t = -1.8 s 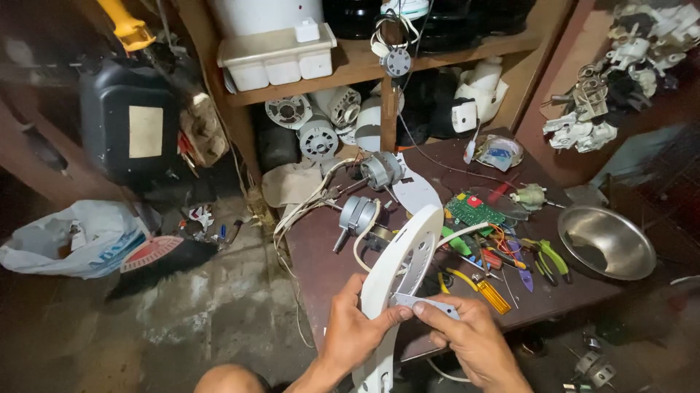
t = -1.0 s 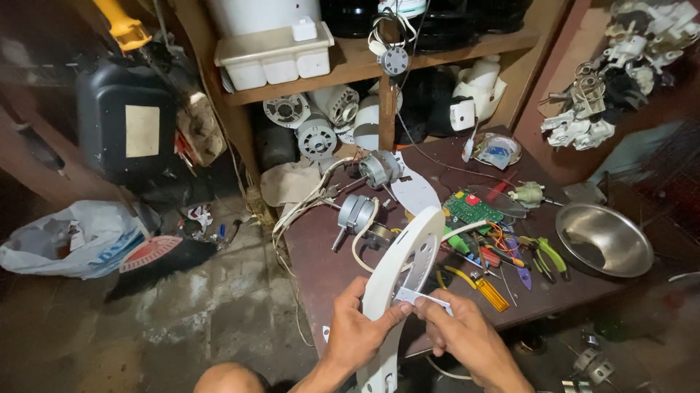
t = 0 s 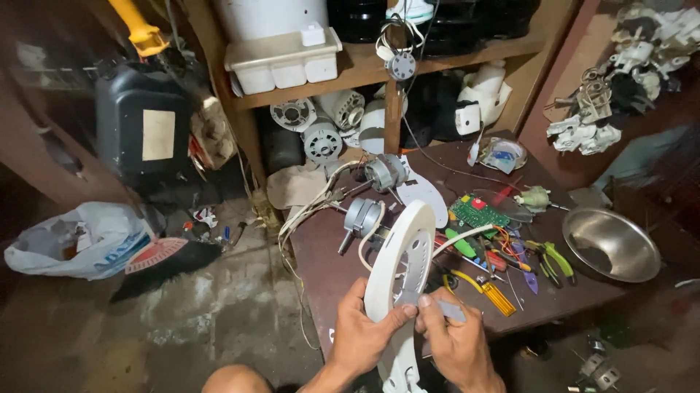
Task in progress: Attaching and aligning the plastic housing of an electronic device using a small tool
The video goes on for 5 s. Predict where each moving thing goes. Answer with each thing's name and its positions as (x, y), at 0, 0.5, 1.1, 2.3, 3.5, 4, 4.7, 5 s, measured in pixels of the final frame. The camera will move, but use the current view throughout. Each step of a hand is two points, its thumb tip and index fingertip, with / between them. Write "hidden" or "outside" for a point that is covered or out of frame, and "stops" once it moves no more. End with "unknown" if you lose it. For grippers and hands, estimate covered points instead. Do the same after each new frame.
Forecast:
white plastic fan housing: (398, 275) (409, 276) (420, 281) (416, 275) stops
flat metal blade: (433, 306) (439, 309) (451, 315) (450, 309) (466, 313) (439, 307) (450, 292) (450, 283)
left hand: (412, 307)/(391, 294) (420, 309)/(403, 293) (428, 313)/(410, 307) (429, 310)/(412, 291) (422, 312)/(413, 283) (415, 307)/(403, 278) (417, 298)/(416, 281) (425, 289)/(407, 266)
right hand: (426, 300)/(422, 322) (432, 301)/(429, 321) (444, 303)/(432, 320) (443, 299)/(435, 324) (455, 304)/(439, 323) (429, 303)/(430, 329) (442, 289)/(438, 311) (444, 279)/(438, 302)

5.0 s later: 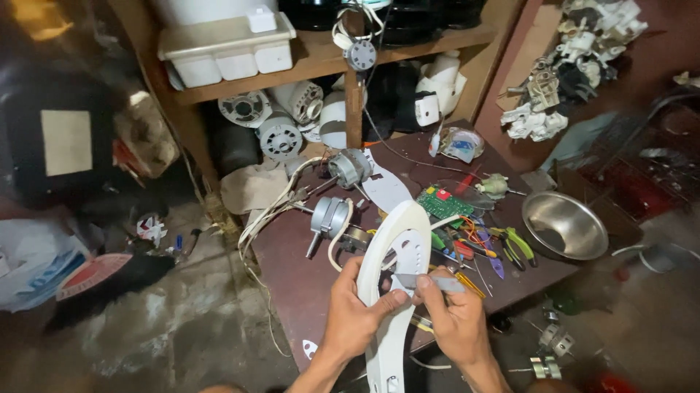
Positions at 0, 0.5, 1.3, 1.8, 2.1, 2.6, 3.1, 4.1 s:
white plastic fan housing: (392, 278) (404, 287) (404, 287) (398, 289) (398, 293) (396, 294) (399, 298) (403, 309)
flat metal blade: (430, 283) (437, 286) (439, 289) (432, 290) (433, 291) (434, 285) (438, 285) (444, 286)
left hand: (405, 292)/(384, 268) (426, 299)/(401, 274) (424, 292)/(409, 286) (419, 295)/(404, 280) (416, 290)/(405, 287) (418, 293)/(403, 291) (420, 286)/(390, 315) (427, 303)/(395, 315)
right hand: (425, 279)/(419, 303) (430, 284)/(440, 316) (432, 286)/(419, 306) (425, 290)/(415, 314) (425, 289)/(416, 306) (426, 285)/(427, 317) (428, 284)/(425, 303) (435, 286)/(451, 314)

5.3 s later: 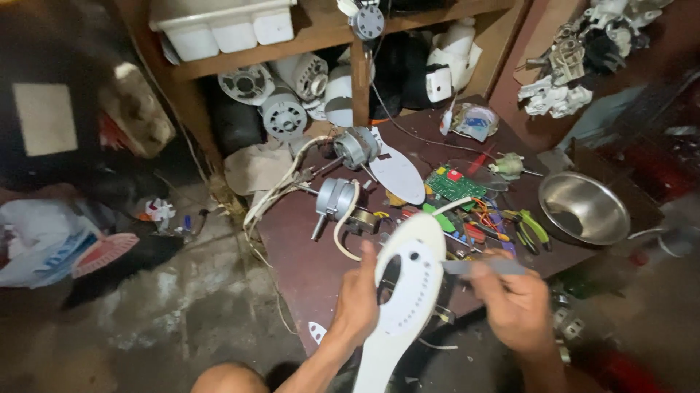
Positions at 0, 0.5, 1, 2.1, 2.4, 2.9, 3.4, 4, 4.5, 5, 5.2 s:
white plastic fan housing: (405, 297) (386, 282) (360, 266) (390, 266) (404, 260) (416, 257) (404, 231) (407, 244) (407, 259) (403, 259) (407, 249)
flat metal blade: (483, 267) (461, 272) (444, 263) (435, 259) (460, 245) (475, 232) (473, 226) (422, 287) (425, 317) (437, 298) (447, 290)
left hand: (366, 243)/(382, 298) (337, 236)/(363, 284) (307, 233)/(335, 262) (364, 229)/(360, 235) (355, 234)/(360, 234) (367, 258)/(365, 213) (338, 252)/(350, 242) (355, 280)/(356, 264) (370, 303)/(356, 321) (362, 295)/(369, 308) (358, 289)/(370, 294)
right hand: (478, 270)/(463, 279) (449, 273)/(444, 270) (428, 275)/(444, 243) (396, 305)/(443, 240) (422, 300)/(470, 226) (441, 283)/(488, 212) (471, 256)/(483, 215) (420, 295)/(417, 279) (420, 326)/(428, 319) (444, 305)/(441, 295) (444, 295)/(437, 284)

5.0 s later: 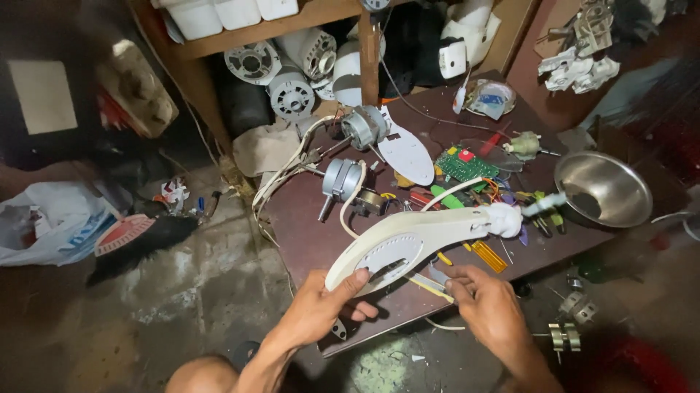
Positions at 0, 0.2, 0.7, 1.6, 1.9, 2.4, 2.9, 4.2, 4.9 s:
white plastic fan housing: (407, 238) (411, 228) (389, 193) (352, 188) (353, 186) (345, 179) (347, 192) (391, 213) (391, 217)
flat metal blade: (443, 278) (454, 270) (450, 268) (442, 264) stops
pale yellow utility knife: (431, 287) (431, 287) (404, 271) (447, 300) (451, 319) (406, 343) (346, 369) (459, 344) (471, 336)
small white oval plate with holes: (339, 330) (339, 330) (339, 330) (339, 330) (339, 330) (339, 330) (338, 316) outside outside
left hand: (364, 273)/(372, 286) (360, 267)/(373, 273) (340, 248)/(354, 245) (322, 236)/(334, 232) (325, 233)/(336, 235) (308, 232)/(322, 225) (292, 245)/(319, 245) (349, 253)/(358, 258) (350, 256)/(360, 266)
right hand: (450, 284)/(447, 275) (449, 275)/(443, 264) (412, 284)/(404, 268) (450, 321)/(452, 293) (465, 354)/(456, 317) (411, 354)/(404, 326) (379, 353)/(355, 330) (446, 319)/(434, 341) (464, 324)/(458, 355)

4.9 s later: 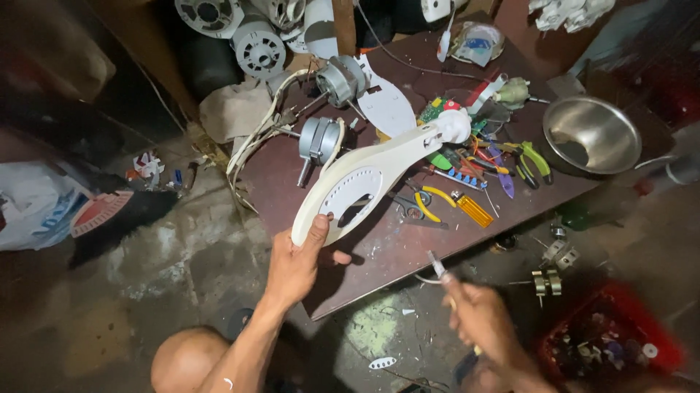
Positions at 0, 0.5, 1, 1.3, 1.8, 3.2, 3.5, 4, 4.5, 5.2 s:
white plastic fan housing: (369, 176) (373, 172) (370, 172) (369, 168) (372, 171) (369, 176) (373, 179) (373, 184) (379, 183) (392, 188)
pale yellow utility knife: (452, 293) (446, 270) (436, 287) (453, 272) (471, 271) (388, 249) (386, 246) (399, 259) (402, 259) (389, 252)
left hand: (326, 219)/(338, 229) (325, 215)/(339, 230) (326, 215)/(340, 228) (322, 214)/(336, 226) (322, 210)/(335, 224) (331, 221)/(329, 249) (335, 229)/(328, 257) (348, 245)/(347, 260) (353, 248)/(351, 260) (358, 249)/(343, 258)
right hand: (447, 279)/(441, 309) (448, 280)/(446, 278) (441, 307)/(443, 278) (457, 294)/(466, 271) (475, 268)/(457, 290) (392, 261)/(391, 239) (391, 257)/(391, 237) (394, 263)/(396, 250) (396, 261)/(400, 248) (395, 258)/(405, 281)

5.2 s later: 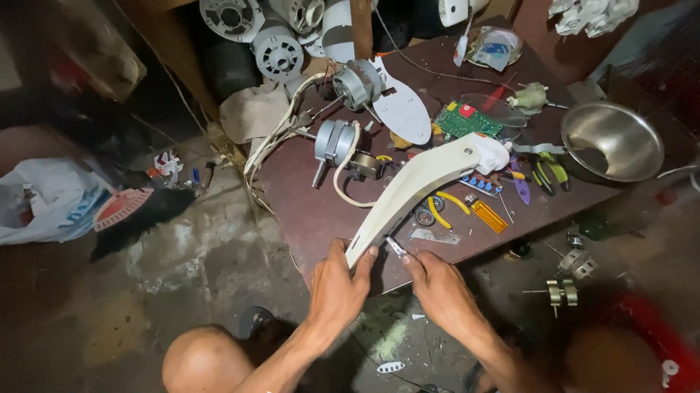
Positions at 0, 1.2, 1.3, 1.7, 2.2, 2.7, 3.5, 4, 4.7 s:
white plastic fan housing: (407, 191) (404, 180) (403, 179) (407, 177) (407, 177) (405, 179) (406, 179) (406, 176) (401, 174)
pale yellow utility knife: (402, 254) (405, 242) (402, 246) (411, 234) (409, 239) (408, 239) (404, 240) (398, 248) (412, 249)
right hand: (409, 261)/(418, 284) (406, 250)/(413, 249) (402, 254)/(411, 254) (411, 240)/(420, 251) (411, 247)/(417, 254) (412, 248)/(419, 253) (406, 246)/(413, 259) (402, 252)/(411, 268) (413, 263)/(411, 254)

